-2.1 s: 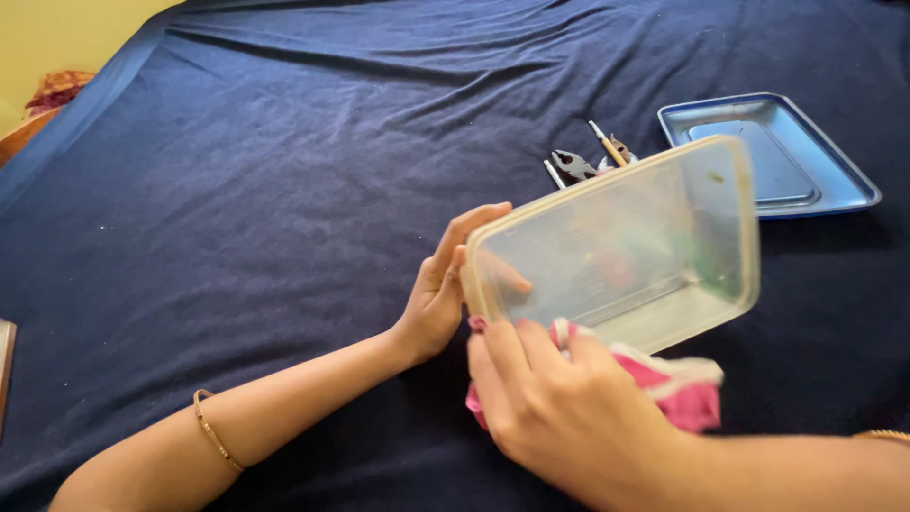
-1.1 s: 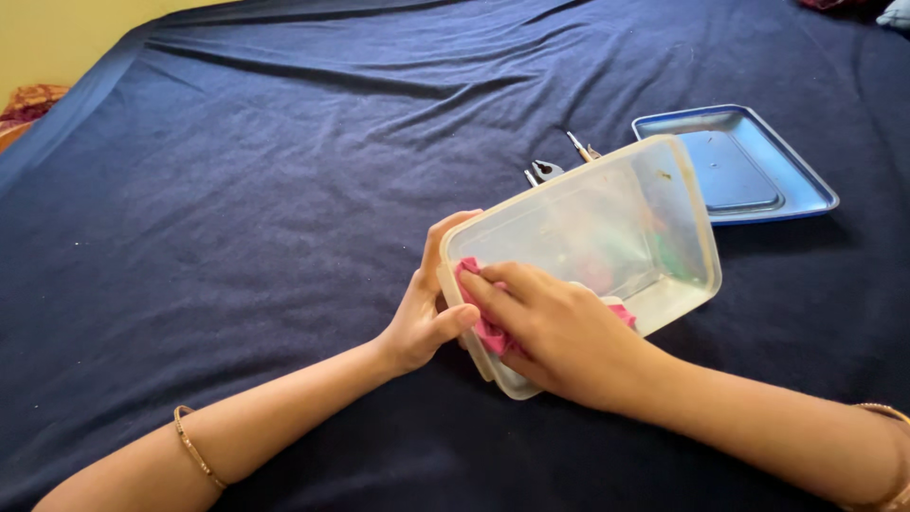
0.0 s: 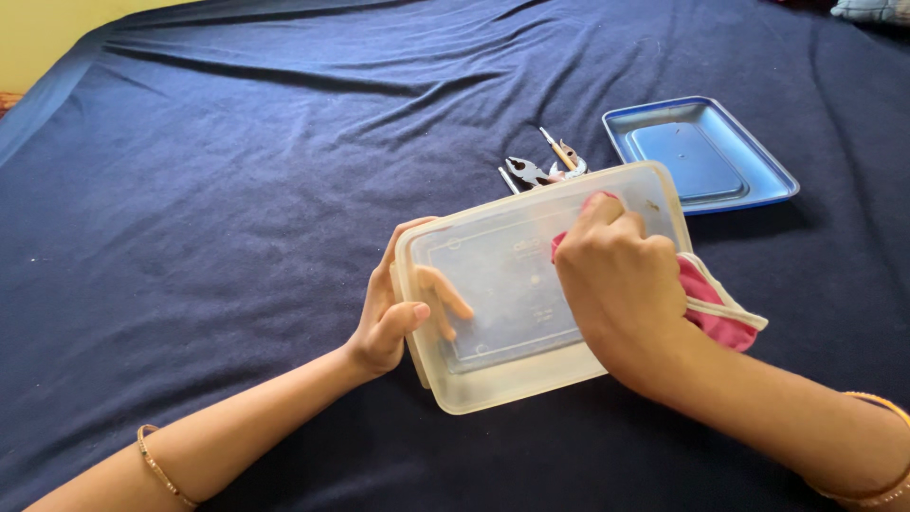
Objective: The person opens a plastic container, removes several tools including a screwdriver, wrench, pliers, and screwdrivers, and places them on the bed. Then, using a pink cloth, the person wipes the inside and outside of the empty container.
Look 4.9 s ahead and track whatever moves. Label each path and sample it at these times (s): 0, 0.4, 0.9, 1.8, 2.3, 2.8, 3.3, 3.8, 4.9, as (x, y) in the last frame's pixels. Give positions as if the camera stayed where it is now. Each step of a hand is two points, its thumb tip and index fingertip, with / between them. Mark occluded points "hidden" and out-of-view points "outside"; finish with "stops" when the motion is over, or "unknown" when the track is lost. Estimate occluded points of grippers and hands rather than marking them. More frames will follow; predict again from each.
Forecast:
pink cloth with white trim: (685, 287) (658, 308) (528, 257) (513, 319) (535, 282) (528, 284) (514, 305) (579, 285) (505, 334)
left hand: (423, 308)/(442, 223) (428, 311)/(448, 226) (429, 314)/(444, 222) (427, 314)/(444, 223) (429, 315)/(445, 223) (427, 315)/(443, 224) (427, 316)/(442, 222) (428, 312)/(442, 224) (426, 325)/(473, 288)
right hand: (604, 244)/(615, 241) (549, 345)/(575, 339) (524, 285)/(510, 244) (527, 341)/(489, 304) (537, 302)/(512, 270) (535, 307)/(510, 276) (527, 326)/(494, 295) (560, 301)/(549, 278) (523, 365)/(480, 319)

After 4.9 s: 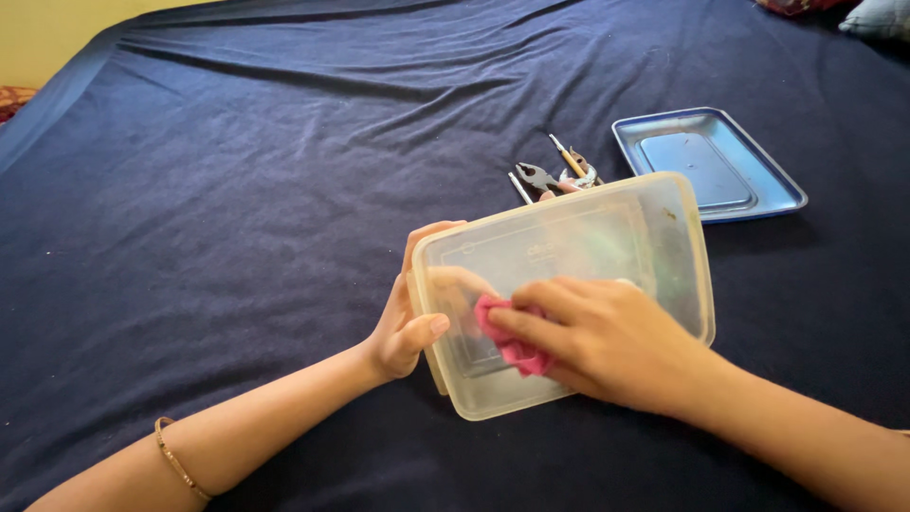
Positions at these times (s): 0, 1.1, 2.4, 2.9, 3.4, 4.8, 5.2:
pink cloth with white trim: (515, 337) (556, 262) (638, 197) (549, 237) (450, 321) (496, 332) (490, 321)
left hand: (439, 325)/(483, 291) (458, 337)/(486, 276) (451, 320)/(464, 243) (455, 322)/(462, 234) (415, 322)/(466, 244) (448, 323)/(452, 240) (447, 330)/(465, 244)
right hand: (532, 368)/(491, 321) (547, 279)/(518, 235) (624, 214)/(642, 157) (553, 263)/(526, 193) (472, 347)/(419, 313) (510, 364)/(466, 337) (513, 355)/(472, 320)

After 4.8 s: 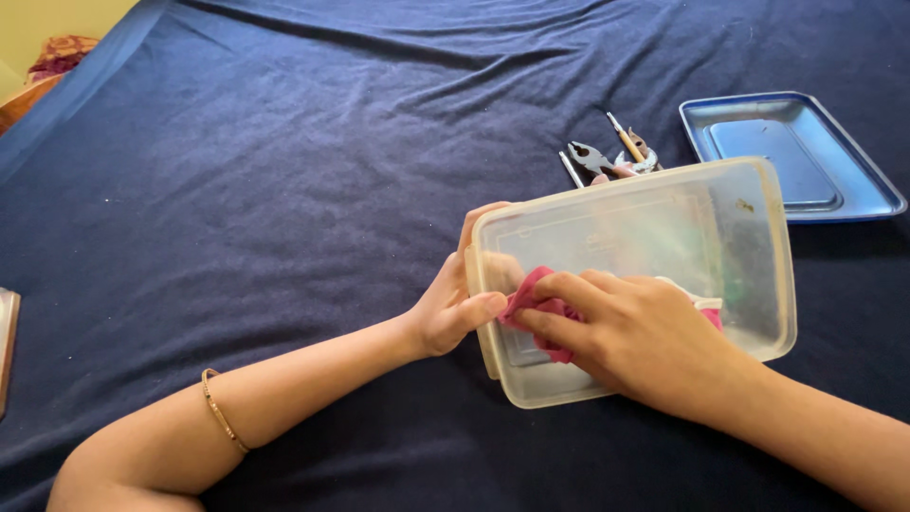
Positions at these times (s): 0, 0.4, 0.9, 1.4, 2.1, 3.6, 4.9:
pink cloth with white trim: (549, 313) (543, 300) (546, 287) (553, 290) (563, 264) (738, 362) (671, 385)
left hand: (500, 299)/(509, 212) (500, 305)/(522, 217) (501, 305)/(522, 207) (503, 305)/(529, 212) (509, 301)/(526, 205) (506, 297)/(481, 194) (514, 333)/(530, 246)
right hand: (561, 347)/(517, 314) (564, 338)/(524, 297) (561, 320)/(508, 266) (564, 322)/(513, 259) (564, 289)/(526, 216) (664, 340)/(712, 343) (621, 384)/(573, 370)

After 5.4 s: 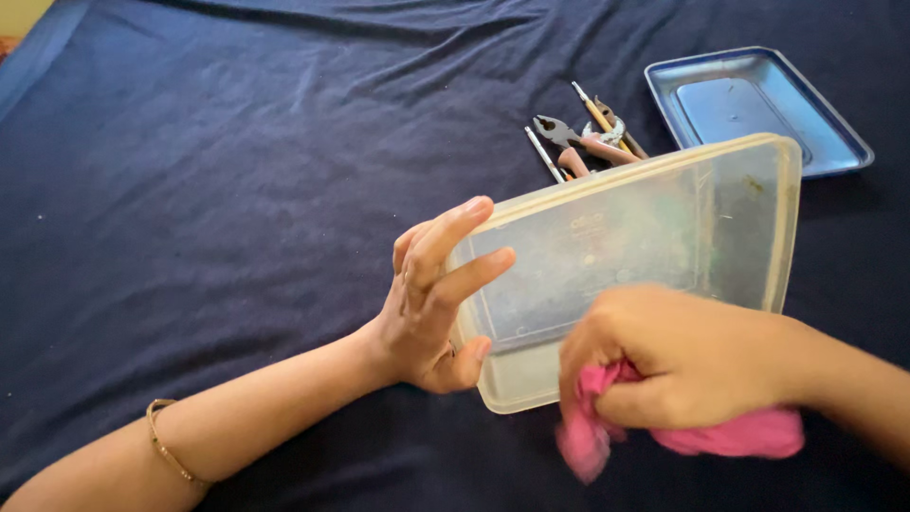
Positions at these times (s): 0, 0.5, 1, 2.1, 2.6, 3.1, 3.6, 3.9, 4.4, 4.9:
clear plastic container: (623, 267) (621, 267) (621, 267) (592, 250) (596, 252) (596, 252) (564, 251) (575, 248) (565, 250) (568, 236)
pink cloth with white trim: (661, 420) (537, 361) (593, 316) (554, 340) (552, 320) (548, 329) (530, 315) (539, 318) (683, 342) (616, 309)
left hand: (488, 337)/(500, 252) (486, 335)/(499, 255) (483, 335)/(497, 260) (453, 216)/(446, 256) (454, 218)/(450, 195) (454, 241)/(462, 197) (411, 225)/(451, 159) (435, 261)/(472, 180) (433, 270)/(470, 179) (449, 277)/(491, 193)
right hand: (596, 398)/(570, 427) (537, 383)/(501, 365) (575, 330)/(525, 288) (551, 359)/(516, 319) (551, 339)/(525, 301) (541, 350)/(506, 317) (531, 345)/(498, 311) (529, 357)/(476, 317) (629, 328)/(631, 318) (589, 315)/(580, 284)

